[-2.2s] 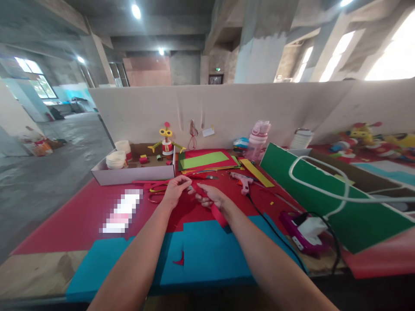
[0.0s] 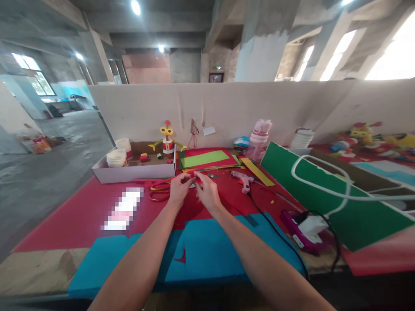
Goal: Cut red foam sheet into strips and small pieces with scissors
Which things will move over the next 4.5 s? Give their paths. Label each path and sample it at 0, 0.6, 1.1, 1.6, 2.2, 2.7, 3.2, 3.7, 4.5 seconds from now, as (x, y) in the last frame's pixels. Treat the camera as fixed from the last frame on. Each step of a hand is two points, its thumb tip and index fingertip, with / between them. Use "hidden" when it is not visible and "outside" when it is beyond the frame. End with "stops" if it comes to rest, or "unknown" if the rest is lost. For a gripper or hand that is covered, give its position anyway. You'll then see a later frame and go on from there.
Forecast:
long red foam strip: (200, 181) (206, 179) (218, 183) (218, 181) (225, 183) (227, 182) (227, 183) (230, 189) (227, 190)
right hand: (196, 182)/(193, 173) (198, 178)/(197, 182) (197, 182)/(198, 181) (194, 183)/(201, 184) (200, 181)/(201, 183) (200, 180)/(201, 183) (200, 180)/(201, 182) (194, 183)/(191, 183) (197, 180)/(194, 182)

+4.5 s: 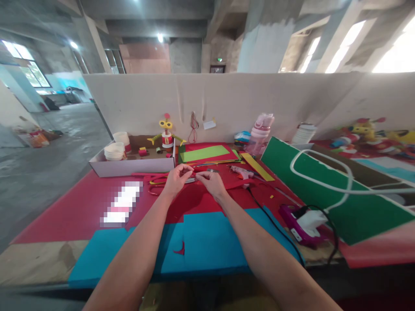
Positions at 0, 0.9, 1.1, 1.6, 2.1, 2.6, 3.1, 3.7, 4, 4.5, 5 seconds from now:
long red foam strip: (227, 184) (228, 188) (228, 188) (227, 189) (226, 189) (208, 185) (204, 182) (203, 181) (202, 181) (198, 177) (196, 175)
left hand: (194, 172)/(194, 172) (190, 171)/(189, 174) (189, 171)/(189, 173) (190, 171)/(190, 173) (193, 172)/(192, 174) (190, 169)/(187, 175) (190, 169)/(186, 176) (193, 171)/(189, 178) (196, 173)/(192, 179) (192, 170)/(187, 177) (189, 168)/(185, 177)

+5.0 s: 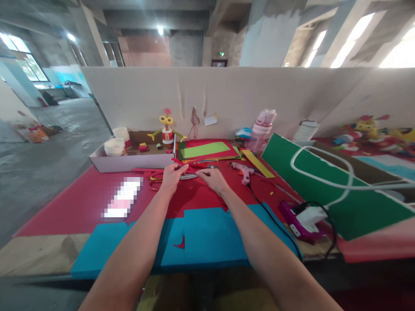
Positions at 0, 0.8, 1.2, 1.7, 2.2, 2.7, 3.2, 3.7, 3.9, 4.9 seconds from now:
left hand: (189, 164)/(185, 173) (191, 167)/(187, 173) (192, 167)/(188, 173) (196, 170)/(192, 175) (189, 166)/(185, 172) (189, 165)/(184, 172) (189, 165)/(186, 172) (193, 167)/(190, 171) (196, 170)/(194, 171) (192, 167)/(188, 174)

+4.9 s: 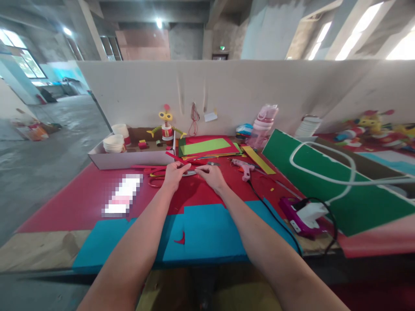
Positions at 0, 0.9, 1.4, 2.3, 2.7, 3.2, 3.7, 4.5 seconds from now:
long red foam strip: (195, 167) (195, 167) (194, 165) (189, 163) (188, 164) (183, 161) (188, 163) (189, 164)
left hand: (192, 163)/(188, 170) (195, 166)/(191, 172) (191, 163)/(188, 170) (177, 157)/(174, 163) (175, 157)/(171, 163) (177, 157)/(175, 163) (185, 160)/(184, 163) (187, 160)/(184, 166)
right hand: (195, 170)/(193, 170) (195, 170)/(194, 170) (196, 170)/(195, 168) (200, 168)/(201, 166) (201, 168)/(204, 169) (215, 156)/(215, 159) (195, 170)/(196, 162) (196, 169)/(199, 171)

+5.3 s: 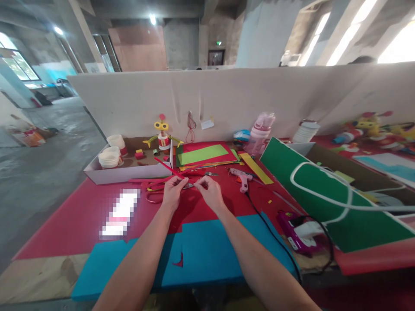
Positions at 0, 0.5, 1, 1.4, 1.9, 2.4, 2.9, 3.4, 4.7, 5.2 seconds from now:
long red foam strip: (187, 181) (189, 181) (187, 181) (185, 179) (184, 179) (174, 175) (169, 176) (169, 176) (162, 173) (162, 174)
left hand: (188, 178)/(186, 182) (193, 182)/(190, 185) (193, 183)/(190, 186) (189, 180)/(187, 184) (189, 181)/(189, 183) (174, 174)/(174, 173) (175, 175)/(174, 175) (178, 175)/(176, 176) (192, 182)/(190, 182) (193, 183)/(191, 182)
right hand: (195, 182)/(198, 186) (195, 186)/(194, 184) (193, 186)/(195, 187) (197, 184)/(194, 186) (195, 184)/(195, 181) (203, 179)/(203, 176) (204, 179)/(204, 180) (204, 178)/(208, 180) (195, 187)/(197, 181) (197, 183)/(195, 185)

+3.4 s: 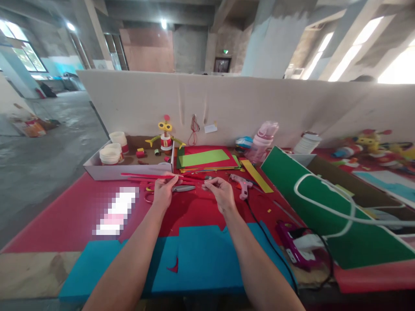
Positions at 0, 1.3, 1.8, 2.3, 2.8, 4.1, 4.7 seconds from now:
long red foam strip: (170, 177) (163, 173) (163, 174) (157, 175) (161, 172) (161, 180) (164, 174)
left hand: (179, 176)/(177, 178) (192, 184)/(191, 184) (194, 185)/(192, 185) (193, 185)/(193, 185) (195, 187)/(195, 185) (191, 184)/(188, 187) (196, 188)/(195, 187)
right hand: (205, 182)/(209, 184) (196, 190)/(197, 184) (197, 186)/(196, 187) (202, 183)/(197, 181) (197, 186)/(195, 190) (196, 189)/(193, 188) (198, 186)/(198, 188)

